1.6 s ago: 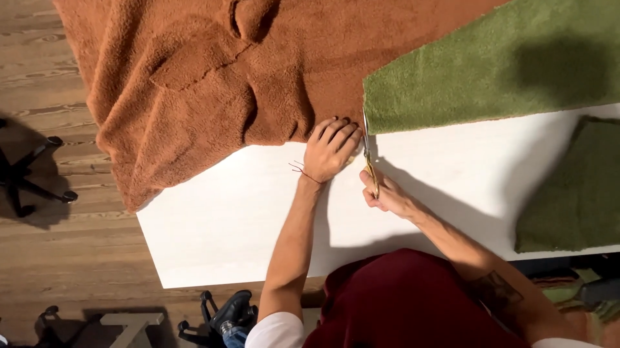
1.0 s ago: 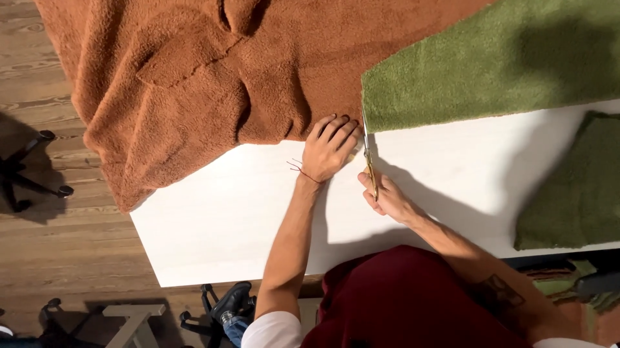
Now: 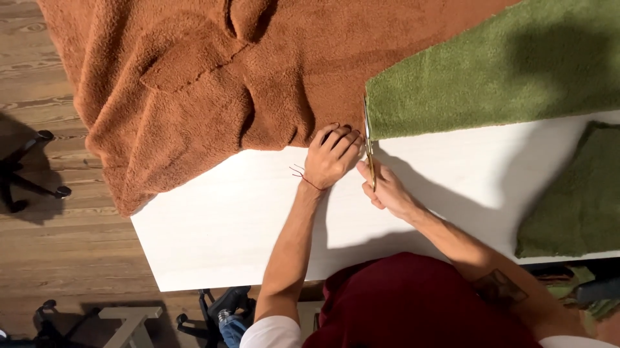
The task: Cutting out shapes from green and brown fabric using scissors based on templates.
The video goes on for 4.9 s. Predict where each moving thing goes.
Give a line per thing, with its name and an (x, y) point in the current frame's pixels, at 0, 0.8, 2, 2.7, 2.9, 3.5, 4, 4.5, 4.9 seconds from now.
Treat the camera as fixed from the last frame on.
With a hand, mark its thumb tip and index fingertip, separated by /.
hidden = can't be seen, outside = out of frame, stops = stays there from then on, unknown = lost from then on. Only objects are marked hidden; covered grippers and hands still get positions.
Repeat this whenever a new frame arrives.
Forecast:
gold-handled scissors: (369, 145) (368, 130) (367, 101) (421, 239) (516, 256) outside outside outside outside
left hand: (358, 149)/(359, 139) (355, 152)/(358, 134) (356, 150)/(359, 136) (366, 140)/(358, 134) (403, 159)/(396, 152) (538, 187)/(545, 170) (562, 110)/(563, 70) outside outside
right hand: (363, 164)/(367, 178) (360, 145)/(362, 158) (361, 116)/(372, 138) (425, 256)/(422, 264) (537, 289)/(494, 282) outside/(603, 269) outside outside outside

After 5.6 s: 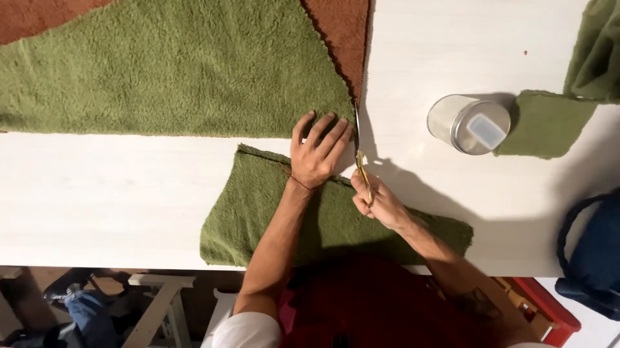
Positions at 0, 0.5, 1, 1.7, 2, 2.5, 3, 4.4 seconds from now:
gold-handled scissors: (359, 157) (360, 152) (362, 139) (367, 120) (366, 115) (361, 100) (354, 107) (336, 74)
left hand: (343, 139)/(347, 123) (343, 142)/(347, 125) (343, 141)/(348, 124) (343, 135)/(347, 121) (343, 135)/(347, 121) (343, 133)/(346, 123) (360, 135)/(347, 105) (359, 134)/(345, 105)
right hand: (358, 177)/(354, 190) (360, 173)/(356, 187) (368, 160)/(364, 176) (372, 141)/(372, 157) (369, 136)/(373, 153) (369, 117)/(383, 140) (357, 123)/(352, 150) (339, 91)/(347, 114)

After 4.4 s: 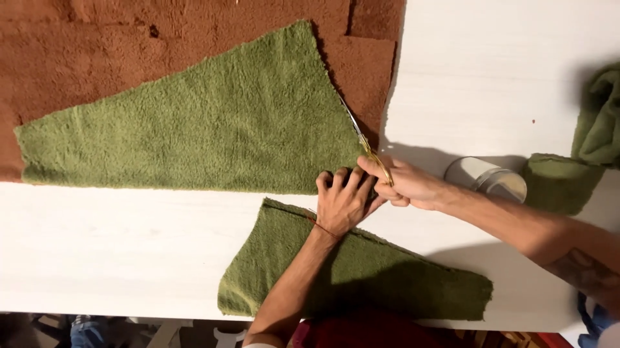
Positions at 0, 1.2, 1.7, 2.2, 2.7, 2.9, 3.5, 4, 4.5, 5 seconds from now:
gold-handled scissors: (364, 142) (356, 114) (349, 100) (336, 81) (325, 67) (326, 64) (319, 33) (315, 19) (314, 12) (383, 100)
left hand: (385, 195)/(372, 169) (389, 189)/(370, 170) (389, 185)/(370, 167) (387, 184)/(370, 157) (387, 180)/(370, 152) (387, 180)/(369, 151) (388, 175)/(373, 145) (387, 172)/(372, 143) (387, 169)/(372, 140) (391, 164)/(375, 133)
right hand: (367, 159)/(374, 176) (353, 131)/(363, 149) (350, 113)/(353, 137) (337, 95)/(347, 123) (327, 81)/(339, 110) (326, 79)/(340, 105) (317, 46)/(331, 79) (308, 34)/(323, 64) (306, 27)/(322, 54) (401, 90)/(375, 129)

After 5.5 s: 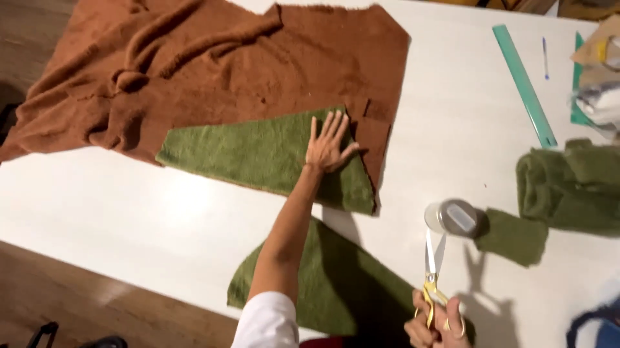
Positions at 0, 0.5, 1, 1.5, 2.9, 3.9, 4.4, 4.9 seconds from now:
gold-handled scissors: (431, 282) (415, 281) (256, 281) (109, 313) (0, 209) outside (131, 183) (169, 197)
large brown fleece fabric: (218, 72) (218, 72) (218, 72) (218, 72) (117, 40) (210, 119) stops
left hand: (357, 150)/(344, 120) (322, 279)/(302, 250) (169, 340)/(156, 324) outside/(43, 337) outside (146, 204)/(176, 190) (150, 181)/(166, 180) (161, 180)/(177, 176)
right hand: (460, 299)/(421, 312) (425, 294)/(413, 307) (251, 302)/(258, 317) (96, 329)/(111, 335) outside outside (111, 181)/(114, 190) (153, 193)/(141, 218)

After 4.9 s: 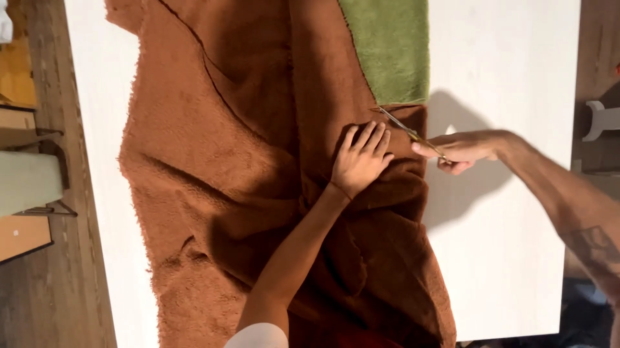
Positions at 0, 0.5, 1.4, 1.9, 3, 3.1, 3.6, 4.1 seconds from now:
gold-handled scissors: (413, 134) (389, 125) (374, 114) (378, 119) (377, 108) (376, 103) (375, 91) (374, 76)
left hand: (391, 155)/(385, 130) (381, 139)/(376, 126) (360, 102)/(359, 83) (361, 107)/(362, 88) (366, 121)/(366, 105) (366, 123)/(367, 107) stops
right hand: (419, 149)/(447, 161) (392, 141)/(398, 160) (374, 128)/(372, 148) (374, 133)/(379, 152) (375, 115)/(375, 139) (376, 111)/(374, 135) (373, 99)/(374, 122) (372, 80)/(374, 108)

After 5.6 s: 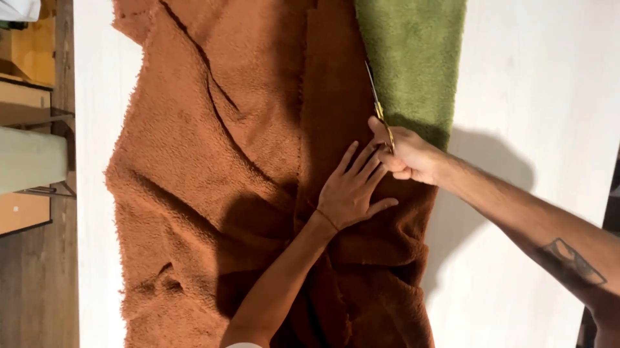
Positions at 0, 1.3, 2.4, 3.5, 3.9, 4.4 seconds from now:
gold-handled scissors: (379, 109) (352, 90) (342, 42) (340, 32) (343, 70) (343, 55)
left hand: (399, 201)/(388, 153) (387, 206)/(373, 157) (387, 209)/(376, 159) (389, 213)/(379, 163) (367, 156)/(351, 118) (373, 167)/(362, 127)
right hand: (377, 117)/(378, 146) (351, 98)/(357, 121) (345, 49)/(353, 81) (337, 37)/(348, 63) (343, 71)/(349, 99) (340, 59)/(347, 86)

